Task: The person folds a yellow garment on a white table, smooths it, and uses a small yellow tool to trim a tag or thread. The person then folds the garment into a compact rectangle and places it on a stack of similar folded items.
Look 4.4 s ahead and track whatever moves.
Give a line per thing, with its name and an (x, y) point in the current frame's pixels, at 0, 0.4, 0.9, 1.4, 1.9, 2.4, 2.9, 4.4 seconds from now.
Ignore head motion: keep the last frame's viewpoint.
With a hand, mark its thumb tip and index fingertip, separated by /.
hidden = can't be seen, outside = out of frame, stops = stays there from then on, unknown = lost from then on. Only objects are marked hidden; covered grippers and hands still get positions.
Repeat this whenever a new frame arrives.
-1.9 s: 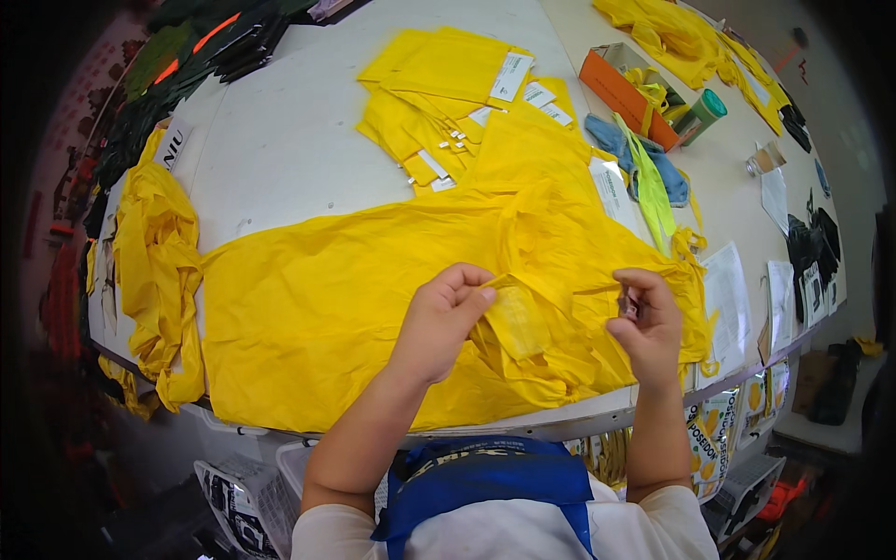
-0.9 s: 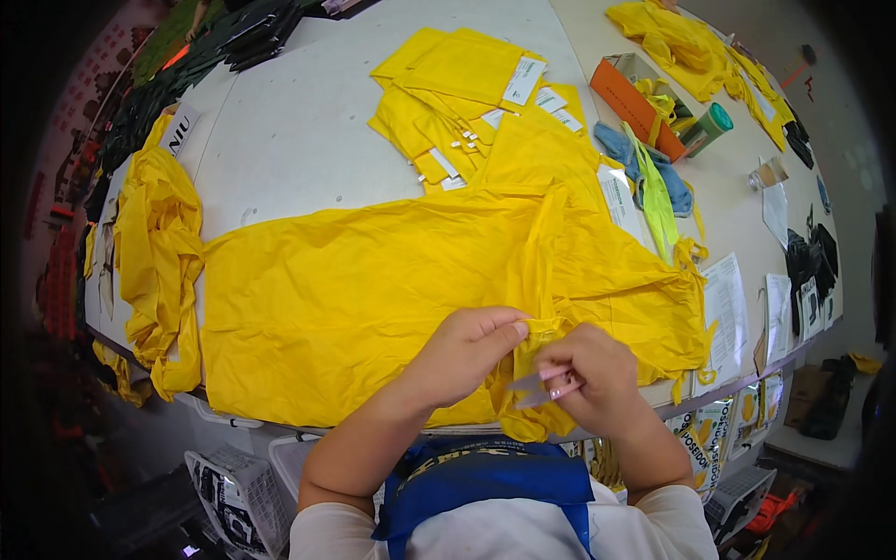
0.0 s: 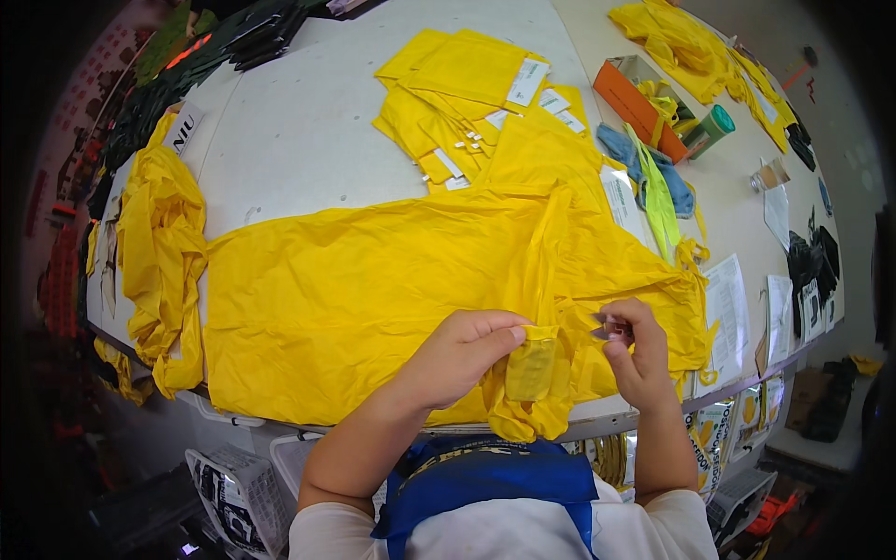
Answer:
yellow raincoat garment: (448, 298) (452, 298) (456, 299) (456, 299) (454, 283) (444, 304) (442, 305) (408, 300)
small metal thread snips: (610, 329) (581, 347) (572, 349) (623, 295) (676, 249) (676, 249) (676, 249) hidden
left hand: (518, 335)/(538, 337) (523, 337)/(539, 337) (529, 345)/(548, 347) (522, 335)/(541, 337) (475, 310)/(492, 302) (497, 381)/(514, 380) (353, 282)/(351, 272) (298, 265)/(303, 265)
right hand: (596, 345)/(608, 312) (582, 363)/(591, 332) (577, 364)/(586, 336) (612, 305)/(613, 284) (574, 333)/(561, 276) (523, 343)/(537, 328) (472, 333)/(477, 282) (554, 191)/(561, 193)

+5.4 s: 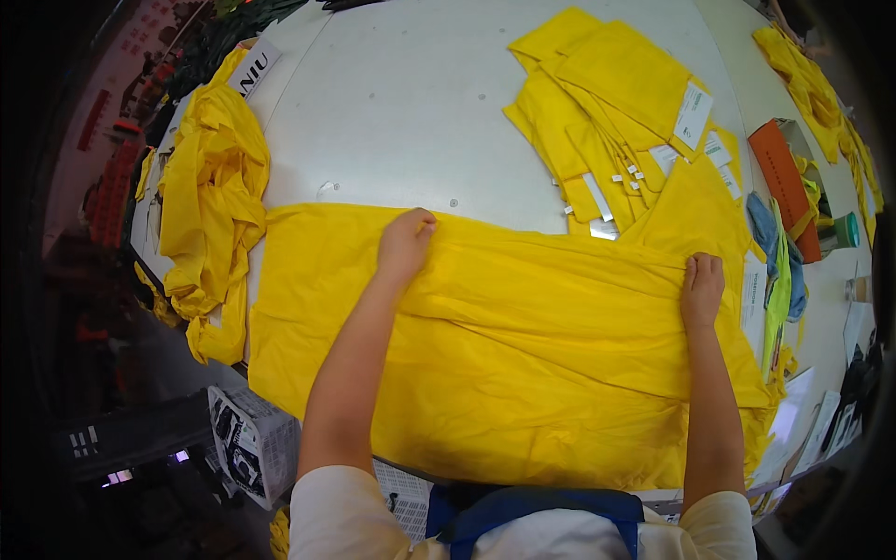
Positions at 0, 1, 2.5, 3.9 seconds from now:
yellow raincoat garment: (511, 350) (514, 432) (443, 405) (458, 404)
left hand: (431, 232)/(428, 207) (387, 463)/(384, 456) (365, 360)/(332, 334) (300, 397)/(301, 395)
right hand: (692, 260)/(696, 261) (643, 493)/(644, 490) (556, 441)/(558, 413) (554, 445)/(559, 418)

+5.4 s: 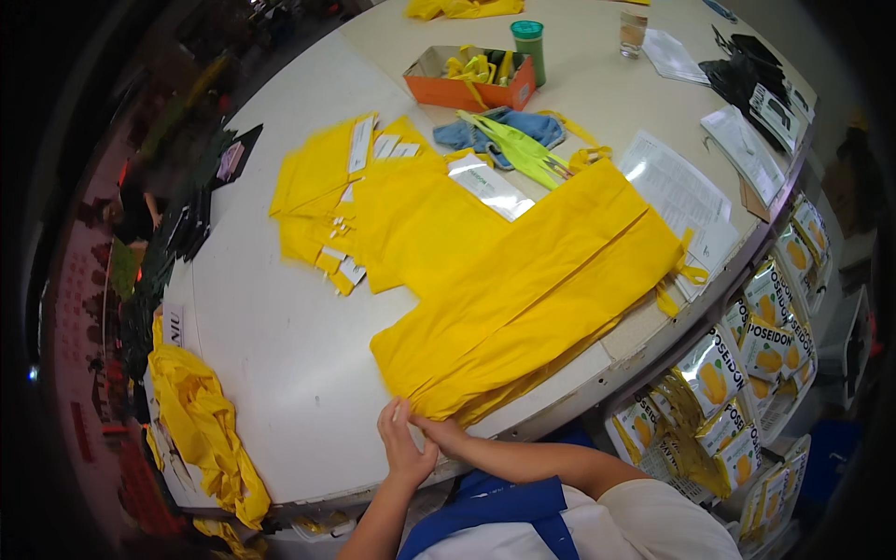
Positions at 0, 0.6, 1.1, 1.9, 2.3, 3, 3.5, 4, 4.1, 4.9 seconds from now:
yellow raincoat garment: (529, 297) (510, 322) (509, 331) (503, 336) (509, 337) (480, 333) (586, 281) (570, 288) (569, 289) (485, 352)
left hand: (426, 434)/(404, 401) (426, 438)/(430, 410) (437, 383)/(413, 352) (450, 371)/(433, 342) (484, 401)/(468, 367) (391, 388)/(392, 348) (536, 321)/(498, 300) (517, 338)/(507, 323) (517, 338)/(505, 322) (429, 413)/(443, 390)
right hand: (413, 418)/(406, 406) (594, 241)/(602, 218) (619, 212)/(628, 217) (550, 270)/(542, 237) unknown

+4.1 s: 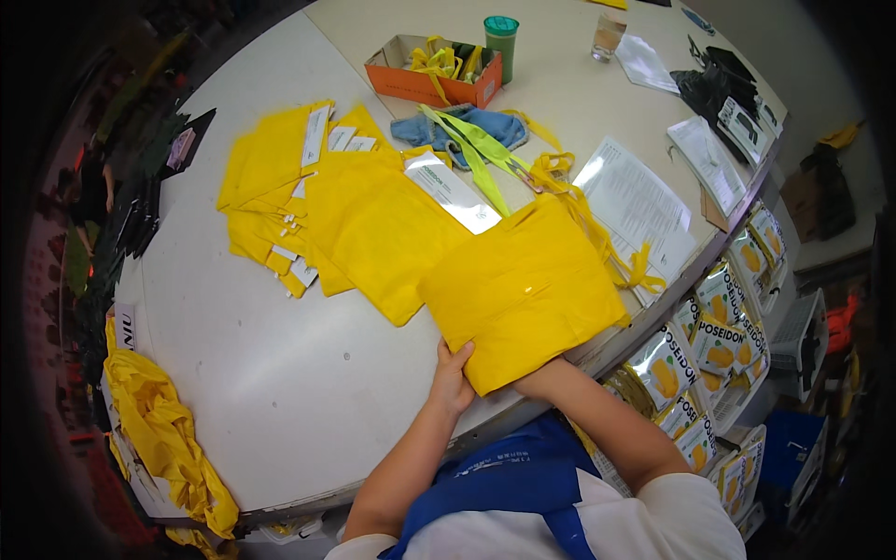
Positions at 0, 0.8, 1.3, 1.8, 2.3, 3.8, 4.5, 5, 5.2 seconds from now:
yellow raincoat garment: (524, 294) (440, 358) (435, 367) (436, 376) (425, 384) (442, 340) (445, 419) (449, 384) (448, 404)
yellow pouch with white label: (403, 235) (403, 235) (403, 235) (403, 235) (403, 235) (361, 368) (345, 365) (331, 373) (345, 366)
left hand: (472, 344)/(458, 327) (387, 421)/(399, 396) (450, 415)/(448, 396) (459, 405)/(451, 397) (463, 413)/(461, 397) (397, 403)/(372, 380) (376, 418)/(364, 395) (386, 430)/(373, 409) (372, 427)/(365, 410)

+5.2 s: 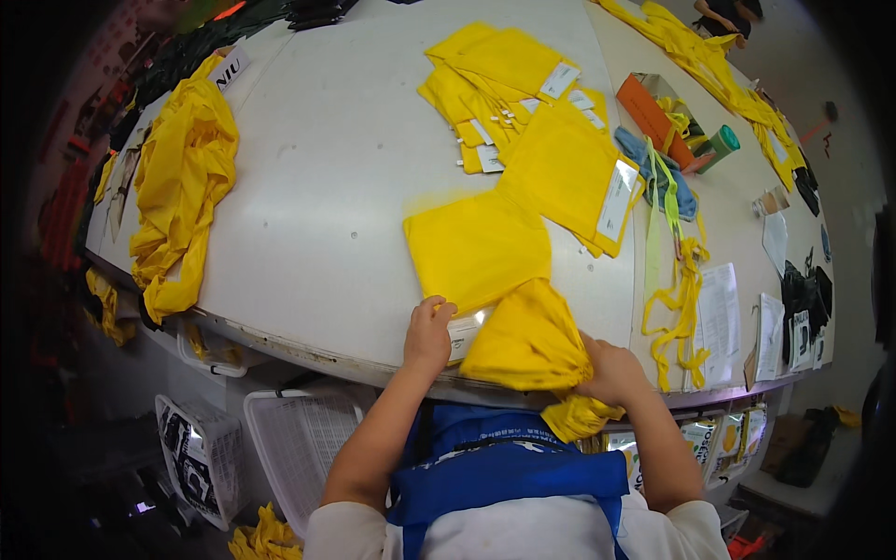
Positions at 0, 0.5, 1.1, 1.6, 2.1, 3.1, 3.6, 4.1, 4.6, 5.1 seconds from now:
yellow raincoat garment: (535, 350) (624, 349) (606, 317) stops
yellow pouch with white label: (476, 255) (479, 266) (462, 243) (444, 227) (477, 279) (501, 325) (504, 332) (510, 335) (519, 325) (501, 309)
left hand: (443, 323)/(453, 304) (502, 337)/(515, 304) (501, 306)/(521, 289) (499, 286)/(499, 279) (470, 323)/(465, 309) (490, 387)/(501, 364) (497, 403)/(490, 384) (486, 407)/(497, 394) (495, 392)/(500, 382) (532, 378)/(526, 362)
right hand: (579, 389)/(583, 333) (633, 394)/(644, 355) (613, 359)/(646, 321) stops

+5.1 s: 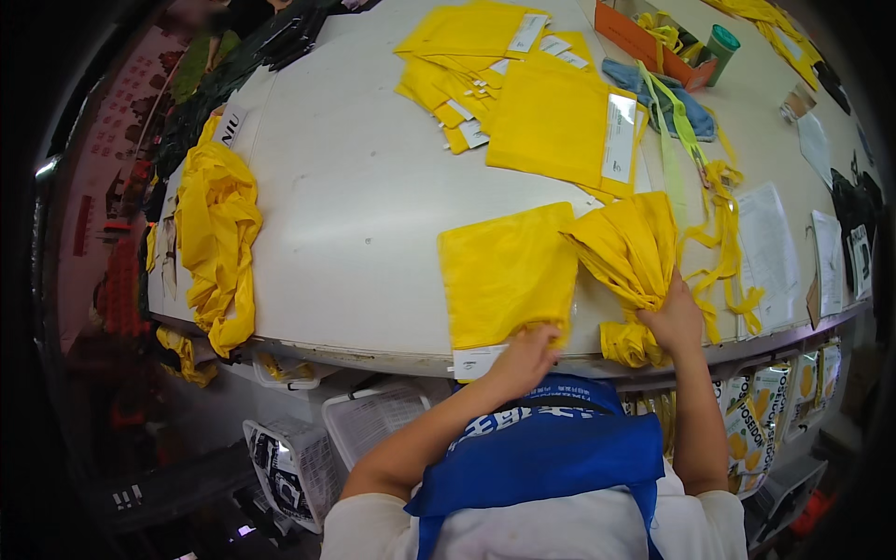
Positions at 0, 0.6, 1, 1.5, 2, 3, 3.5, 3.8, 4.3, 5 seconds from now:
yellow raincoat garment: (630, 266) (599, 269) (595, 277) (567, 319) (554, 331) (569, 323) (571, 299) (561, 322) (546, 326) (542, 341)
yellow pouch with white label: (507, 283) (506, 260) (506, 261) (509, 241) (500, 245) (566, 219) (572, 217) (542, 244) (516, 255) (536, 257)
left hand: (555, 348)/(550, 331) (548, 333)/(559, 311) (491, 330)/(501, 310) (488, 318)/(506, 294) (524, 340)/(531, 314) (524, 305)/(511, 257) (546, 347)/(560, 320) (527, 307)/(556, 308) (548, 335)/(550, 304) (528, 337)/(525, 298)
right hand: (645, 315)/(679, 266) (629, 319)/(647, 262) (621, 327)/(633, 271) (607, 354)/(616, 296) (560, 339)/(589, 281) (576, 286)/(579, 261) (586, 263)/(593, 238) (567, 264)/(574, 242) (537, 277)/(531, 248) (523, 271)/(534, 234)

